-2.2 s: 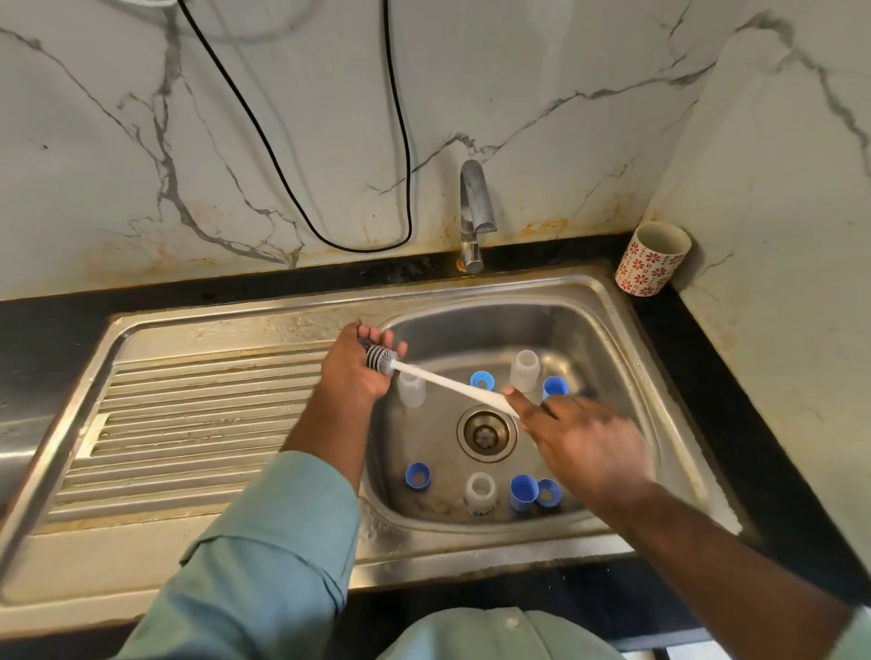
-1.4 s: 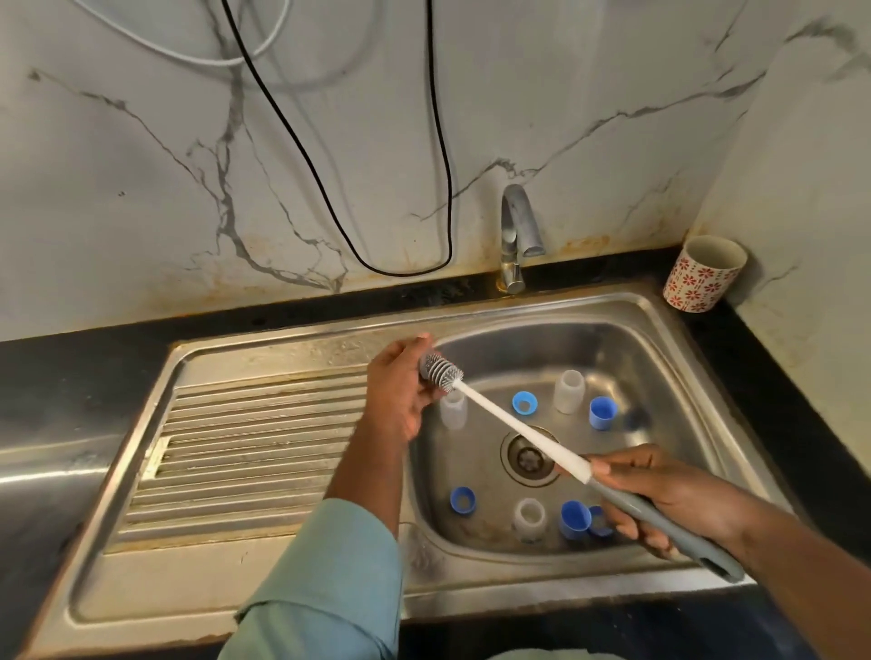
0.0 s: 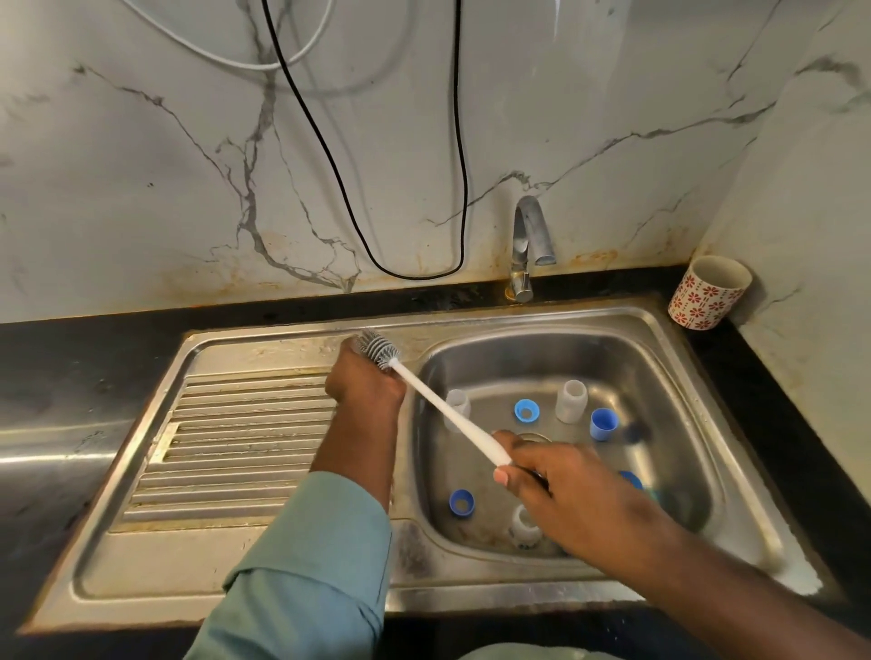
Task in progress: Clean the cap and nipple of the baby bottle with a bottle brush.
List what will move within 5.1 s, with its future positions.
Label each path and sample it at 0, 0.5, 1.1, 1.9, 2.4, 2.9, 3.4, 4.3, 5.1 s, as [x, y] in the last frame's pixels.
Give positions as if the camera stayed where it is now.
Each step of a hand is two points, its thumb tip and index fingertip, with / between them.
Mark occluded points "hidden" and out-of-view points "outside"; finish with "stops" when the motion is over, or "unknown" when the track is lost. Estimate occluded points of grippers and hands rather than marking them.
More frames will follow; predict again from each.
white and grey bottle brush: [479, 438] [472, 430] [475, 431] [479, 431] [498, 446] [493, 425] [540, 421] [508, 429] [495, 418]
clear silicone bottle nipple: [367, 348] [365, 347] [369, 341] [379, 341] [381, 347] [380, 337] [376, 337] [409, 333] [397, 320]
left hand: [367, 338]/[377, 346] [379, 340]/[393, 337] [376, 332]/[379, 339] [383, 333]/[380, 343] [389, 337]/[392, 348] [396, 319]/[392, 336] [351, 312]/[385, 325] [409, 327]/[417, 324] [404, 328]/[379, 308]
right hand: [492, 460]/[480, 458] [491, 456]/[475, 432] [485, 457]/[472, 435] [492, 456]/[477, 430] [510, 472]/[489, 453] [510, 447]/[490, 431] [556, 457]/[541, 445] [521, 458]/[506, 456] [510, 442]/[499, 456]

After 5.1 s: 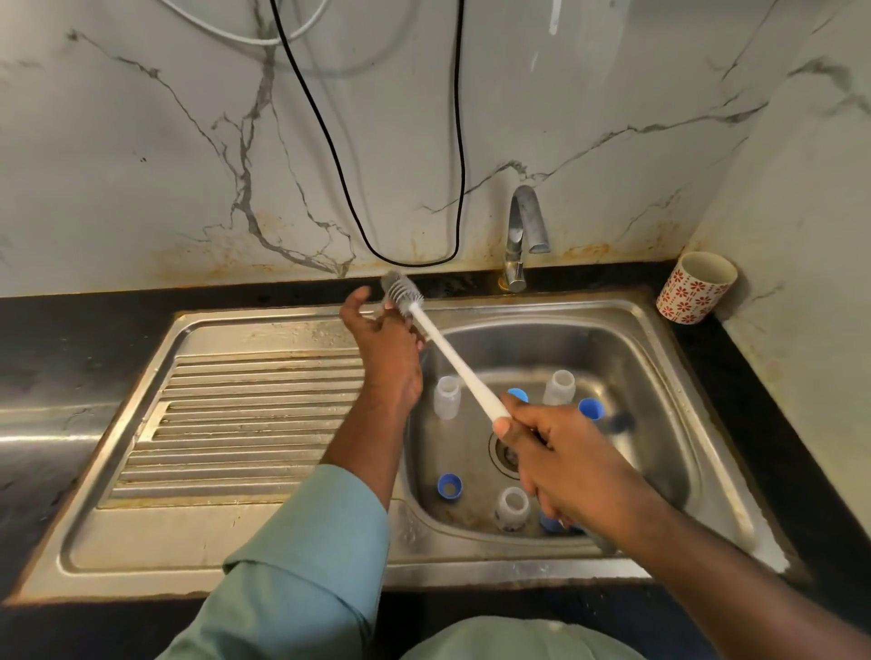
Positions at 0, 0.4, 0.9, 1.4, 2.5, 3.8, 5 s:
white and grey bottle brush: [486, 397] [498, 394] [501, 405] [499, 413] [505, 402] [507, 413] [512, 416]
clear silicone bottle nipple: [391, 303] [410, 299] [400, 306] [393, 301] [417, 300] [407, 324] [406, 319]
left hand: [397, 311]/[373, 291] [414, 313]/[394, 284] [405, 320]/[386, 288] [391, 313]/[371, 292] [411, 312]/[398, 287] [421, 325]/[417, 315] [400, 319]/[414, 305]
right hand: [500, 421]/[488, 433] [507, 413]/[492, 418] [508, 421]/[494, 418] [509, 428]/[492, 425] [517, 428]/[505, 433] [518, 426]/[501, 418] [529, 442]/[511, 424]

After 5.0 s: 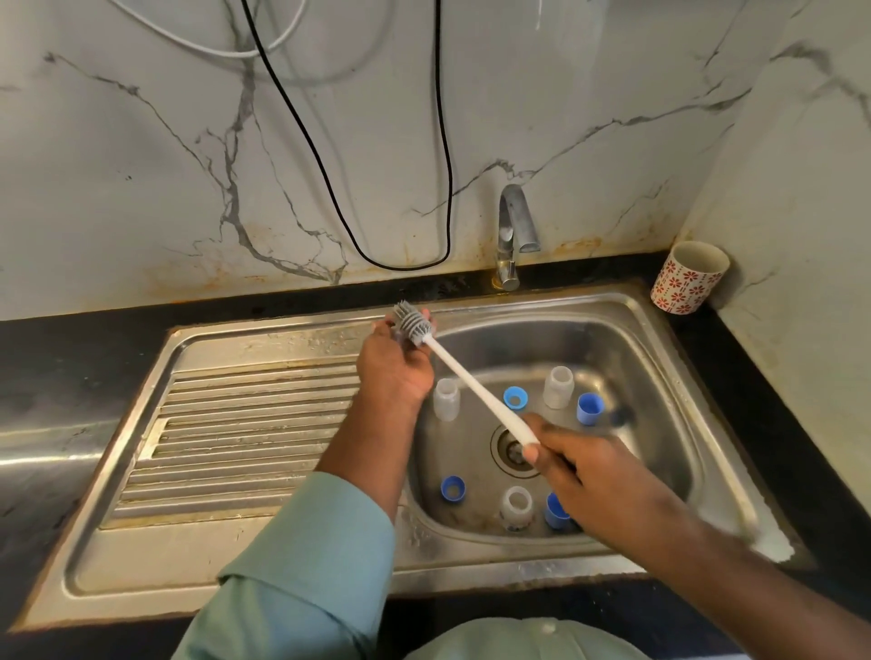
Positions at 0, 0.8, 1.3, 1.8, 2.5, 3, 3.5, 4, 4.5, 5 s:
white and grey bottle brush: [509, 418] [499, 426] [525, 400] [583, 421] [606, 438] [652, 474] [633, 435] [654, 425] [635, 434] [608, 425]
clear silicone bottle nipple: [400, 324] [385, 317] [447, 328] [468, 338] [501, 381] [455, 394] [492, 426] [523, 452] stops
clear silicone bottle nipple: hidden hidden hidden hidden hidden hidden hidden hidden [527, 401] [472, 374]
left hand: [394, 325]/[407, 310] [384, 317]/[398, 296] [448, 316]/[467, 307] [465, 322]/[493, 321] [501, 378]/[520, 364] [449, 386]/[458, 376] [449, 445]/[452, 436] [575, 456]/[579, 450] [530, 394]/[528, 402] [464, 357]/[478, 366]
right hand: [527, 444]/[509, 426] [514, 442]/[499, 421] [556, 450]/[541, 380] [603, 458]/[590, 412] [631, 459]/[608, 443] [669, 497]/[649, 493] [644, 450]/[635, 438] [660, 442]/[653, 437] [644, 451]/[632, 445] [627, 446]/[603, 397]

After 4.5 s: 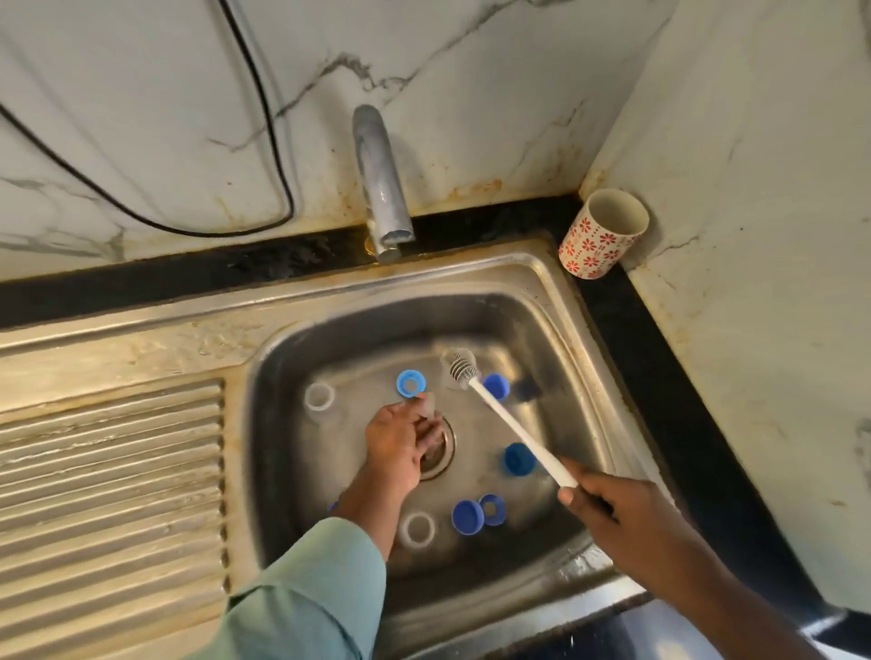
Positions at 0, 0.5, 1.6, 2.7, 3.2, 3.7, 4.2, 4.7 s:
white and grey bottle brush: [551, 464] [524, 501] [425, 494] [492, 516] [475, 491] [469, 449] [470, 442] [450, 504]
clear silicone bottle nipple: [423, 406] [340, 410] [216, 410] [228, 410] [246, 353] [281, 382] [246, 376] [240, 370]
left hand: [427, 398]/[424, 407] [325, 389]/[348, 398] [226, 353]/[254, 367] [158, 309]/[212, 383] [253, 320]/[287, 322] [275, 314]/[292, 330] [213, 348]/[258, 316] [204, 365]/[257, 327]
right hand: [562, 491]/[547, 477] [549, 531]/[516, 459] [444, 538]/[443, 480] [531, 535]/[507, 572] [505, 509]/[492, 545] [495, 488]/[494, 449] [499, 492]/[493, 469] [472, 520]/[434, 460]

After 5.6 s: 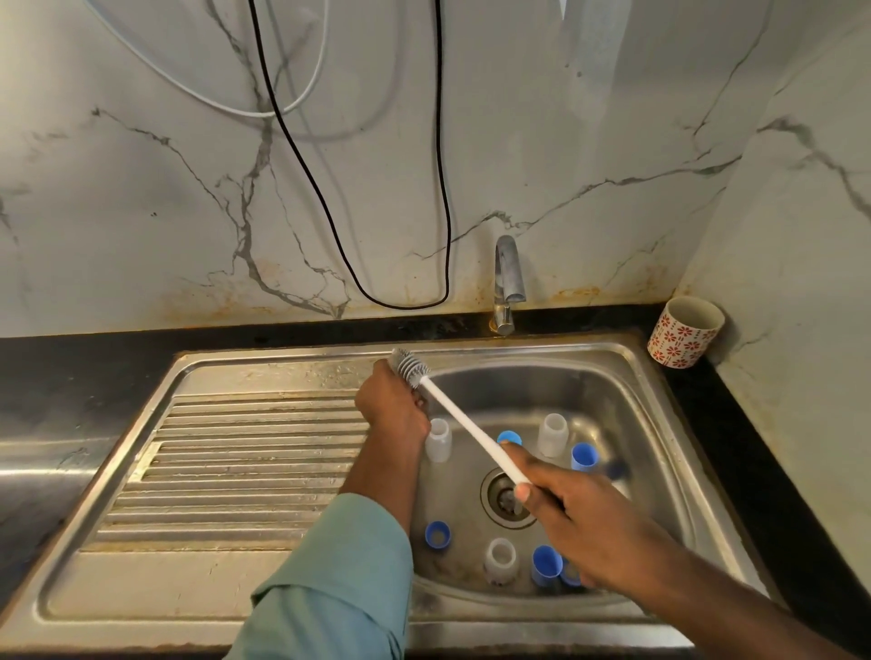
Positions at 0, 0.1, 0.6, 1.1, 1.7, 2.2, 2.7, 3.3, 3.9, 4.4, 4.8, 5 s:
white and grey bottle brush: [504, 460] [497, 441] [484, 433] [494, 443] [486, 439] [483, 457] [475, 457] [456, 431] [381, 437] [395, 429] [392, 444] [390, 421]
clear silicone bottle nipple: [397, 365] [407, 360] [401, 354] [397, 354] [403, 355] [386, 363] [372, 367] [361, 370] [331, 371] [314, 368] [331, 365] [341, 363]
left hand: [397, 365]/[409, 369] [409, 358]/[421, 366] [403, 351]/[414, 364] [393, 346]/[404, 351] [399, 349]/[413, 357] [381, 352]/[392, 359] [371, 366]/[381, 368] [362, 368]/[371, 369] [334, 369]/[341, 378] [325, 371]/[323, 372] [335, 370]/[336, 368] [345, 373]/[344, 368]
right hand: [516, 474]/[490, 428] [510, 459]/[487, 416] [493, 452]/[471, 407] [503, 464]/[476, 423] [495, 458]/[474, 423] [492, 481]/[468, 436] [486, 476]/[464, 433] [467, 452]/[447, 412] [387, 460]/[372, 419] [400, 454]/[390, 415] [400, 461]/[390, 423] [397, 441]/[394, 406]

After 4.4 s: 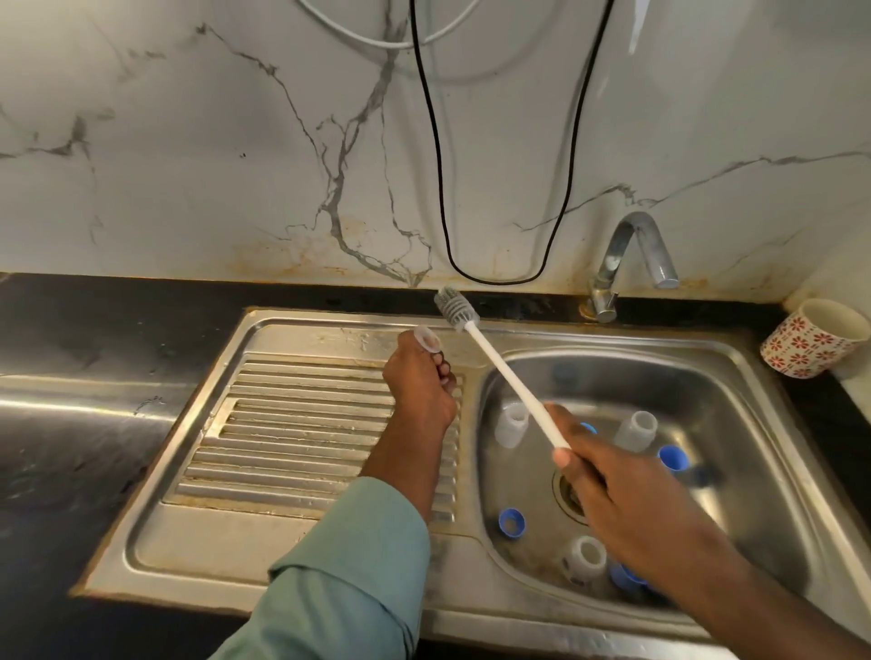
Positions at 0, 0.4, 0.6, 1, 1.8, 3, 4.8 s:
white and grey bottle brush: [544, 420] [540, 437] [531, 410] [535, 428] [527, 410] [534, 410] [594, 411]
clear silicone bottle nipple: [427, 340] [442, 339] [454, 338] [432, 350] [477, 359] [473, 345] [513, 356]
left hand: [436, 345]/[439, 346] [443, 344]/[449, 343] [455, 349]/[459, 343] [430, 349]/[441, 348] [466, 358]/[481, 359] [475, 350]/[471, 351] [528, 363]/[528, 358]
right hand: [555, 450]/[535, 404] [554, 457]/[533, 412] [545, 434]/[531, 393] [548, 445]/[525, 412] [538, 428]/[523, 418] [542, 431]/[529, 396] [609, 437]/[585, 394]

